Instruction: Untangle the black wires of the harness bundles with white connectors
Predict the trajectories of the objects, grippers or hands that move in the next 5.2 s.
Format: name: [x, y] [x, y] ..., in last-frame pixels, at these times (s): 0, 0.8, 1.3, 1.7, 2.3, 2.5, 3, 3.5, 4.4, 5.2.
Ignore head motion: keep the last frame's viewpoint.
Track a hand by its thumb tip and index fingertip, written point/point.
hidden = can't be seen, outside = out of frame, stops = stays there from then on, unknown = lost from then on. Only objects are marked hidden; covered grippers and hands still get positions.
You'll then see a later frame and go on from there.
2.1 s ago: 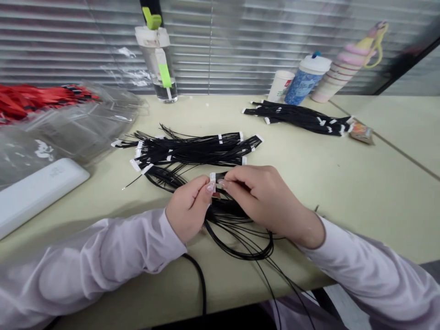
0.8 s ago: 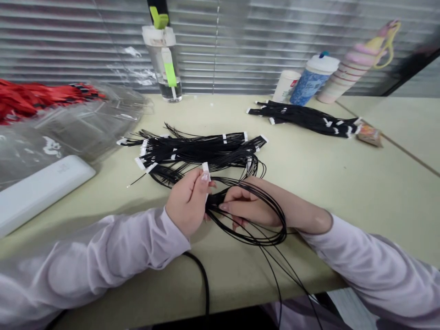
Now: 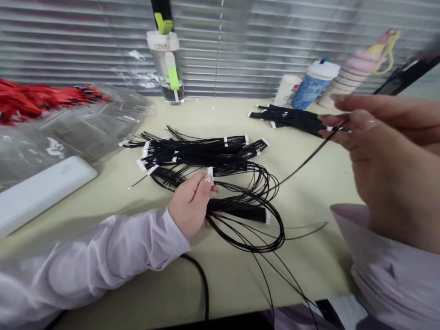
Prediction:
black wire harness with white connectors: [241, 209] [240, 209] [244, 214] [242, 217] [241, 209] [240, 209] [240, 207] [238, 201] [240, 218] [242, 227]
left hand: [210, 174]/[215, 190] [207, 174]/[212, 188] [209, 175]/[214, 188] [211, 173]/[215, 191] [206, 170]/[211, 186] [208, 169]/[212, 187] [207, 168]/[212, 184] [204, 167]/[209, 184] [213, 173]/[215, 191] [217, 179]/[216, 200]
right hand: [361, 120]/[348, 91] [254, 213]/[262, 221] [238, 211]/[240, 220] [234, 208]/[245, 221] [237, 217]/[252, 232] [242, 211]/[260, 224] [243, 207]/[250, 219] [339, 145]/[331, 147] [238, 174]/[244, 182] [237, 182]/[235, 186]

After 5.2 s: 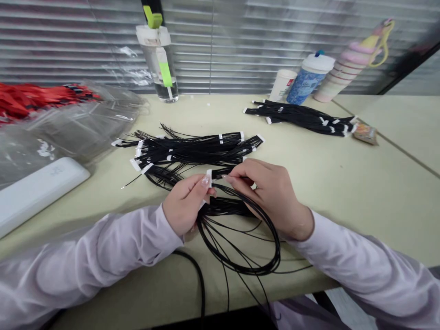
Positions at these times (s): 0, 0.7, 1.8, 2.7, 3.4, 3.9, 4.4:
black wire harness with white connectors: [237, 224] [237, 227] [238, 226] [237, 213] [234, 195] [232, 193] [239, 218]
left hand: [211, 177]/[211, 198] [211, 179]/[213, 198] [212, 179]/[213, 198] [210, 173]/[211, 191] [198, 166]/[204, 182] [198, 166]/[203, 182] [211, 182]/[213, 198]
right hand: [231, 179]/[230, 183] [227, 185]/[226, 189] [230, 184]/[231, 189] [250, 185]/[244, 164] [268, 191]/[269, 196] [314, 138]/[302, 126] [241, 182]/[243, 189]

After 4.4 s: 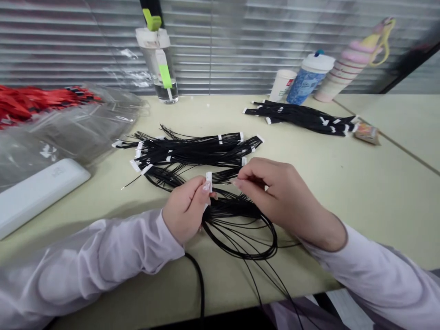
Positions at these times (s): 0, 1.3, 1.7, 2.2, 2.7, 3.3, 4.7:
black wire harness with white connectors: [237, 218] [232, 216] [235, 205] stops
left hand: [209, 183]/[212, 198] [207, 174]/[209, 192] [200, 169]/[205, 185] [199, 172]/[207, 186] [193, 171]/[202, 183] [194, 174]/[204, 183] [201, 173]/[206, 187]
right hand: [239, 182]/[241, 189] [250, 164]/[257, 145] [231, 214]/[257, 222] [223, 209]/[235, 223] [223, 208]/[236, 230] [213, 213]/[228, 234] unknown

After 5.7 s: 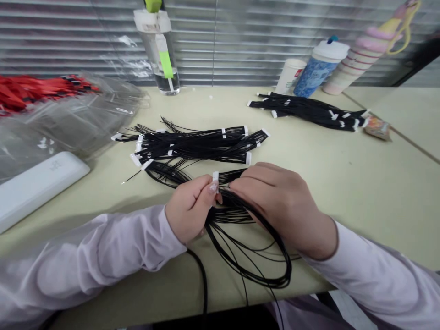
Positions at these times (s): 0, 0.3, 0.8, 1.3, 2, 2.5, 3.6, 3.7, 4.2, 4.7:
black wire harness with white connectors: [244, 229] [243, 230] [241, 203] [244, 206] [248, 208] [246, 207] [241, 222] [240, 222] [242, 206] [241, 194]
left hand: [216, 182]/[214, 203] [219, 182]/[217, 202] [206, 166]/[212, 184] [208, 167]/[213, 185] [211, 170]/[215, 188] [213, 172]/[217, 190] [217, 183]/[220, 197] [218, 183]/[220, 198] [209, 168]/[213, 186] [202, 164]/[209, 181]
right hand: [234, 198]/[232, 198] [234, 194]/[233, 193] [249, 216]/[274, 229] [237, 214]/[251, 224] [247, 202]/[257, 212] [293, 151]/[279, 127] [240, 182]/[240, 194] [237, 183]/[236, 193] [254, 177]/[253, 147] [277, 207]/[286, 211]

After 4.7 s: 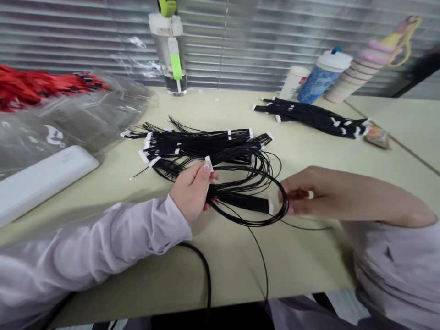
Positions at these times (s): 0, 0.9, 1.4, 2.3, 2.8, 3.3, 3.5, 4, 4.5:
black wire harness with white connectors: [246, 192] [247, 198] [245, 224] [245, 220] [240, 182] [242, 181] [246, 195] [245, 211] [246, 214]
left hand: [210, 162]/[214, 179] [216, 168]/[218, 185] [223, 178]/[223, 198] [222, 174]/[222, 192] [203, 157]/[207, 170] [203, 158]/[210, 174] [213, 167]/[217, 184] [222, 180]/[224, 196] [224, 185]/[225, 201]
right hand: [282, 207]/[290, 211] [313, 151]/[307, 124] [247, 186]/[244, 193] [251, 183]/[249, 181] [261, 226]/[262, 239] [333, 141]/[321, 132] [306, 155]/[306, 121] [256, 187]/[254, 194] [255, 192]/[254, 202]

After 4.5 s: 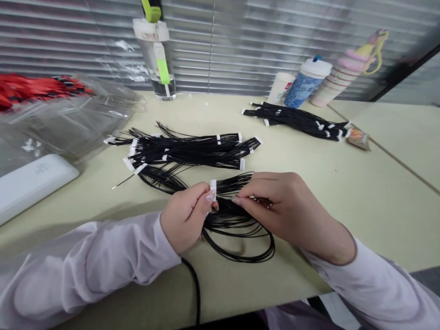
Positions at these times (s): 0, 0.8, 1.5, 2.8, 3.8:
black wire harness with white connectors: [236, 220] [236, 222] [235, 223] [235, 227] [317, 114]
left hand: [211, 192]/[213, 209] [213, 194]/[215, 212] [211, 193]/[214, 209] [214, 192]/[214, 209] [169, 154]/[176, 156]
right hand: [242, 199]/[241, 209] [243, 193]/[240, 203] [235, 194]/[235, 203] [227, 197]/[227, 206] [331, 88]/[372, 82]

